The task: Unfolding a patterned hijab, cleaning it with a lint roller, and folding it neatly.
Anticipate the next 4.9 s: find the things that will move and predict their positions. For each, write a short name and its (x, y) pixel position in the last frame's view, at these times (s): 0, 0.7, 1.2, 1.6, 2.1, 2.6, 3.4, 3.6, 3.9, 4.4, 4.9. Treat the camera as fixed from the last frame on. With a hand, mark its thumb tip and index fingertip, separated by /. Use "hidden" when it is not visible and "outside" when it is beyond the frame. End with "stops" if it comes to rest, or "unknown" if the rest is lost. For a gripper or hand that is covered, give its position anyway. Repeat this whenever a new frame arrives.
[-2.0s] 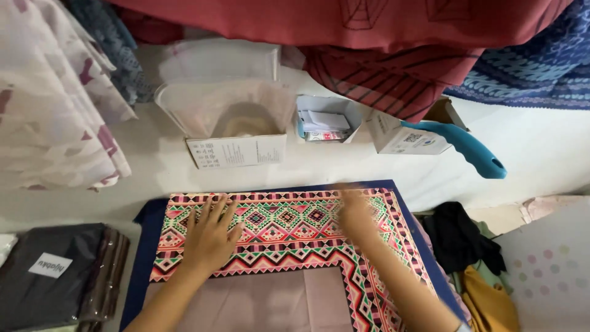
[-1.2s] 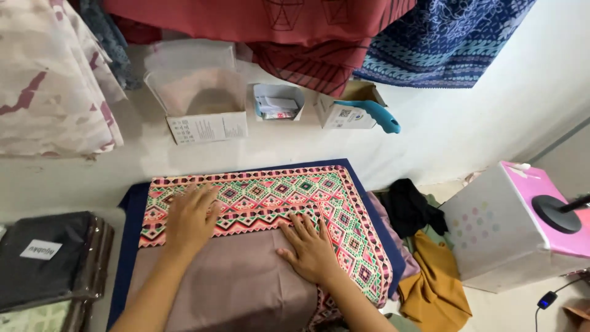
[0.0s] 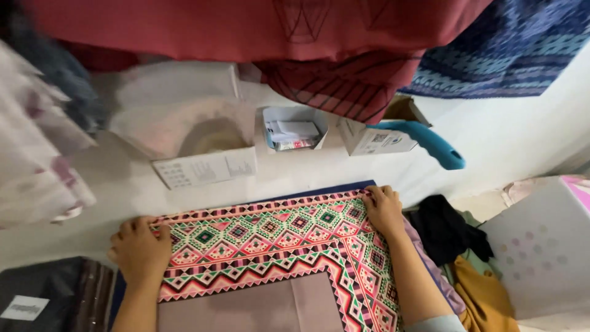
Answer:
mauve hijab with patterned border: (281, 275) (277, 284) (281, 298) outside outside (274, 329) (271, 302) (270, 279) (274, 275) (266, 282) (269, 295)
left hand: (162, 229)/(149, 224) (163, 225)/(150, 221) (138, 251)/(133, 243) outside outside (151, 296)/(149, 280) (116, 236)/(116, 236) (150, 217)/(139, 207) (248, 237)/(241, 216) (189, 250)/(178, 226) outside/(221, 296)
right hand: (364, 197)/(368, 191) (369, 202)/(369, 195) (398, 213)/(398, 209) (439, 326)/(427, 318) outside/(429, 327) (390, 249)/(391, 233) (411, 199)/(416, 201) (373, 182)/(377, 174) (276, 225)/(279, 200) (350, 209)/(356, 190) outside/(286, 303)

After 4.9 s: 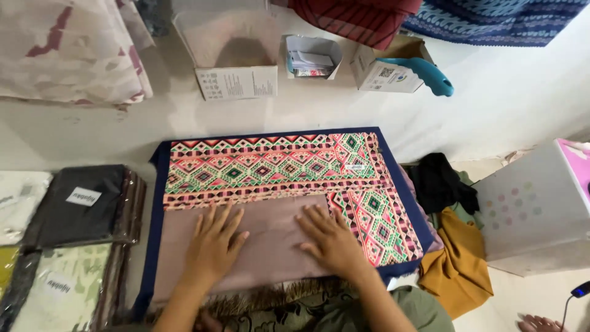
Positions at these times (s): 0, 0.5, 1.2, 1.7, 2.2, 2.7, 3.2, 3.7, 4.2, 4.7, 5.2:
mauve hijab with patterned border: (281, 208) (286, 212) (281, 209) (276, 196) (273, 195) (270, 193) (273, 189) (274, 176) (278, 179) (281, 173) (285, 202)
left hand: (247, 234)/(241, 208) (226, 237)/(223, 212) (250, 278)/(270, 257) (157, 261)/(159, 254) (162, 230)/(161, 236) (165, 226)/(159, 233) (157, 207)/(152, 209) (178, 148)/(173, 154) (181, 153)/(171, 147) (169, 149)/(167, 143) (159, 237)/(162, 239)
right hand: (298, 246)/(295, 215) (354, 231)/(354, 205) (334, 270)/(314, 247) (383, 257)/(365, 238) (410, 220)/(403, 218) (393, 209)/(393, 210) (402, 192)/(401, 198) (367, 137)/(370, 143) (365, 141)/(369, 136) (384, 143)/(381, 138) (411, 218)/(405, 216)

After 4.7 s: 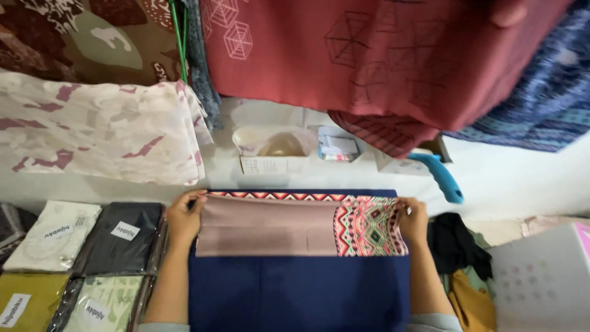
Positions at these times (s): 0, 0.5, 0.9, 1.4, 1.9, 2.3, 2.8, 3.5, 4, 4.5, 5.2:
mauve hijab with patterned border: (300, 225) (302, 258) (299, 267) stops
blue lint roller: (431, 164) (431, 164) (431, 164) (431, 164) (431, 164) (431, 164) (431, 164) (445, 178) (263, 232) (313, 291) (341, 304)
left hand: (205, 198)/(205, 193) (190, 280)/(192, 282) (185, 287)/(199, 274) (258, 264)/(249, 239) (218, 263)/(199, 246) (215, 272)/(194, 275) (199, 277)/(181, 245) (238, 252)/(229, 230) stops
right hand: (399, 205)/(396, 201) (419, 287)/(412, 284) (405, 292)/(397, 270) (326, 263)/(330, 242) (334, 280)/(338, 233) (308, 304)/(288, 234) (307, 299)/(294, 232) (436, 219)/(444, 197) (266, 253)/(267, 232) (313, 320)/(318, 295) outside/(348, 309)

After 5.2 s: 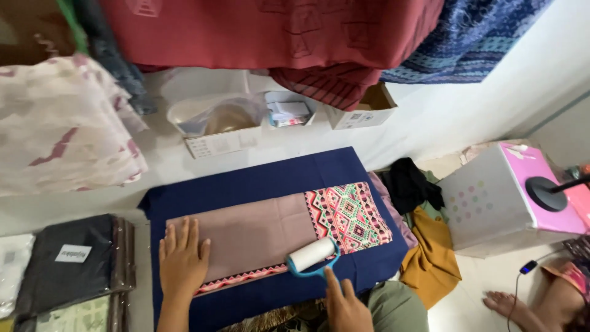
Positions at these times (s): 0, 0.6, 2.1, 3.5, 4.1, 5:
blue lint roller: (320, 264) (329, 221) (257, 269) (323, 213) (390, 152) (380, 115)
left hand: (207, 242)/(194, 220) (204, 246)/(192, 222) (210, 256)/(204, 238) (223, 247)/(209, 224) (184, 266)/(149, 261) (190, 277)/(183, 246)
right hand: (325, 291)/(327, 266) (336, 246)/(335, 226) (284, 271)/(270, 264) (352, 206)/(327, 205) (413, 172)/(404, 152) (330, 193)/(323, 175)

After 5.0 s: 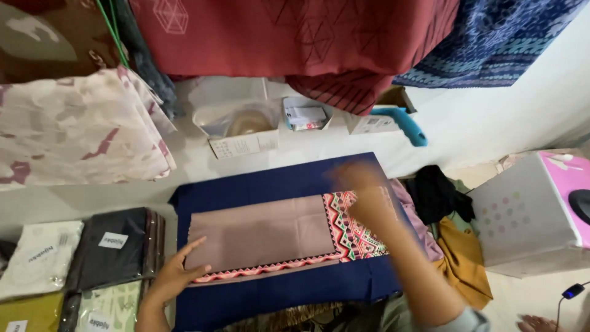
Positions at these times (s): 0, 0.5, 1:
mauve hijab with patterned border: (288, 235) (295, 236) (341, 224)
left hand: (210, 267)/(207, 238) (218, 260)/(211, 220) (388, 229)/(378, 190)
right hand: (344, 193)/(337, 175) (301, 276)/(276, 210) (384, 215)/(372, 207)

